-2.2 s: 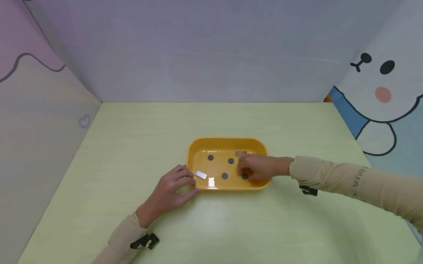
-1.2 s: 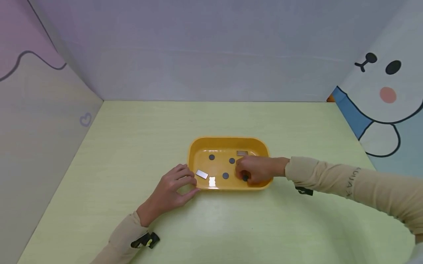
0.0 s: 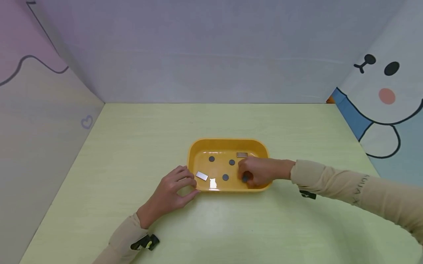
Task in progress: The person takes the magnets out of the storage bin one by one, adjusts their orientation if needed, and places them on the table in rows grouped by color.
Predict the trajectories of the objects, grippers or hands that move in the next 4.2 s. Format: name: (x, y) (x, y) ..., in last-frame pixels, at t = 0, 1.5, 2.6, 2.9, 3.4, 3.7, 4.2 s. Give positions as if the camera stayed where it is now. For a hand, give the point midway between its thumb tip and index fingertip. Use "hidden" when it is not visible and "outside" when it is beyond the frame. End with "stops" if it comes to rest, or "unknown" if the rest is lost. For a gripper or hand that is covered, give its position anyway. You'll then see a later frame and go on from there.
round black magnet: (245, 179) (260, 168) (276, 158) (279, 153) (277, 155) stops
right hand: (243, 182) (259, 170) (275, 160) (277, 156) (276, 156) (272, 158) (273, 159)

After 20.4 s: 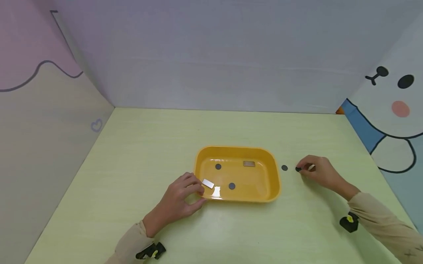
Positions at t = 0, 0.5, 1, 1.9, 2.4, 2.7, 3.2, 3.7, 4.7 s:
right hand: (298, 170) (298, 163) (292, 160) (282, 164) (276, 168) (272, 170) (266, 172) (259, 175) (246, 179)

